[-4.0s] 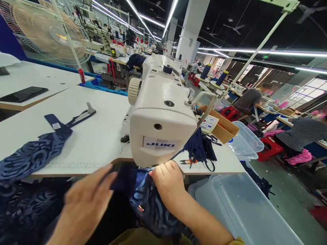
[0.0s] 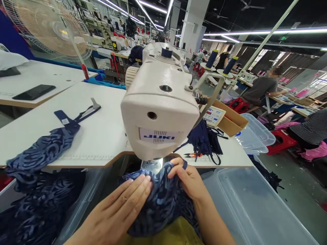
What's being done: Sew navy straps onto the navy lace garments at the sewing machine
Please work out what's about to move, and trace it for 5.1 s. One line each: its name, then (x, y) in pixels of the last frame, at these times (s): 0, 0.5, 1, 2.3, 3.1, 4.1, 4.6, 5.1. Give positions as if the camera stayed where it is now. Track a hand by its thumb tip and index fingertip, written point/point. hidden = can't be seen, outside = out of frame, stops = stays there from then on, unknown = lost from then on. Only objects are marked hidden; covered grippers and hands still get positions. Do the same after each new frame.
navy lace bra: (158, 201) (155, 196) (166, 195) (162, 193) (165, 193) (165, 192) (164, 192) (165, 195)
navy strap with slider: (184, 165) (177, 178) (175, 166) hidden hidden hidden hidden hidden
left hand: (133, 208)/(153, 191) (148, 195)/(146, 169) (149, 189)/(160, 177) (144, 188)/(159, 179) (158, 184)/(161, 171) (159, 179)/(159, 167) (159, 179)/(156, 167) (158, 181)/(159, 169)
right hand: (177, 169)/(168, 179) (167, 182)/(158, 184) (178, 158)/(172, 159) (161, 161)/(161, 157) unknown

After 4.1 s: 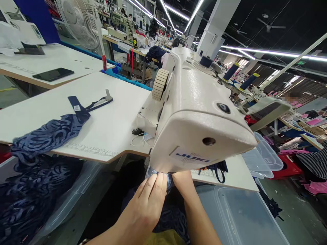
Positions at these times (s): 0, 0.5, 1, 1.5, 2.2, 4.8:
navy lace bra: (170, 208) (167, 206) (169, 211) (171, 211) (171, 209) (164, 215)
left hand: (164, 190)/(167, 177) (163, 190)/(163, 176) (163, 192)/(166, 180) (164, 188)/(167, 176) (165, 188)/(165, 176) (150, 206)/(153, 197)
right hand: (169, 160)/(162, 152) (166, 164)/(162, 158) (167, 159)/(160, 156) (168, 159)/(164, 148) (167, 159)/(164, 147) (169, 198)/(168, 189)

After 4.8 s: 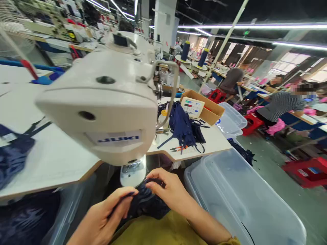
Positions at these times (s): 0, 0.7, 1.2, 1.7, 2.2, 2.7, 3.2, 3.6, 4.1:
navy lace bra: (146, 203) (146, 210) (148, 210) (147, 209) (149, 206) (146, 211) (143, 211) (143, 211) (144, 201)
navy strap with slider: (151, 182) (141, 194) (144, 197) (145, 192) (143, 188) (153, 181) (162, 190) (155, 179) (145, 164)
left hand: (128, 203)/(132, 193) (136, 200)/(139, 200) (139, 207)/(143, 213) (137, 202)/(140, 201) (137, 200)/(140, 194) (140, 199)/(144, 190) (138, 206)/(141, 186) (136, 200)/(139, 196) (128, 202)/(140, 186)
right hand: (148, 186)/(145, 179) (143, 197)/(142, 201) (149, 193)/(147, 193) (150, 185)/(145, 176) (150, 180)/(148, 177) (143, 194)/(142, 191) (150, 193)/(147, 200) (145, 190)/(142, 191) (140, 172)/(143, 168)

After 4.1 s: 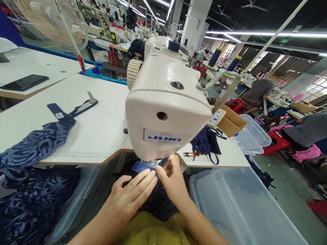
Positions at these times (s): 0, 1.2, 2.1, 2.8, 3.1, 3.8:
navy lace bra: (159, 197) (161, 197) (163, 197) (163, 198) (164, 198) (155, 206)
navy strap with slider: (163, 162) (159, 163) hidden hidden (162, 166) (169, 184)
left hand: (146, 195)/(157, 182) (144, 185)/(158, 175) (152, 177)/(160, 165) (153, 178)/(157, 169) (153, 190)/(159, 180) (147, 188)/(153, 182)
right hand: (158, 168)/(161, 165) (159, 166)/(161, 163) (159, 150)/(154, 145) (160, 152)/(154, 148) (161, 169)/(164, 172) (160, 191)/(157, 193)

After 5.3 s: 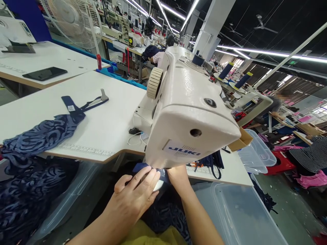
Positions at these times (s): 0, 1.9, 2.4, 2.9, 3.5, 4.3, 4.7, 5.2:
navy lace bra: (166, 208) (171, 210) (164, 200) (161, 211) (156, 214) (162, 203) (162, 200) (162, 200)
right hand: (164, 158)/(158, 152) (169, 205)/(168, 203) (172, 181)/(170, 197) (164, 179)/(162, 187) (152, 217)/(146, 217) (166, 165)/(165, 166) (167, 162)/(164, 160) (166, 161)/(162, 160)

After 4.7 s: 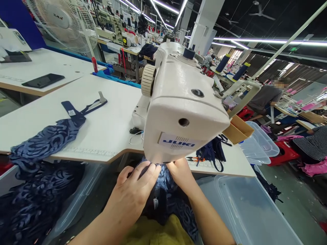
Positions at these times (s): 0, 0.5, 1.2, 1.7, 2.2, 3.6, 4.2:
left hand: (147, 179)/(160, 169) (148, 181)/(160, 169) (149, 180)/(161, 169) (147, 180)/(159, 169) (148, 179)/(159, 168) (151, 185)/(162, 172) (148, 186)/(159, 171)
right hand: (168, 158)/(165, 157) (167, 157)/(163, 157) (167, 158)/(159, 155) (165, 158)/(158, 159) (165, 157)/(162, 159) (168, 159)/(166, 158) (168, 159)/(164, 156)

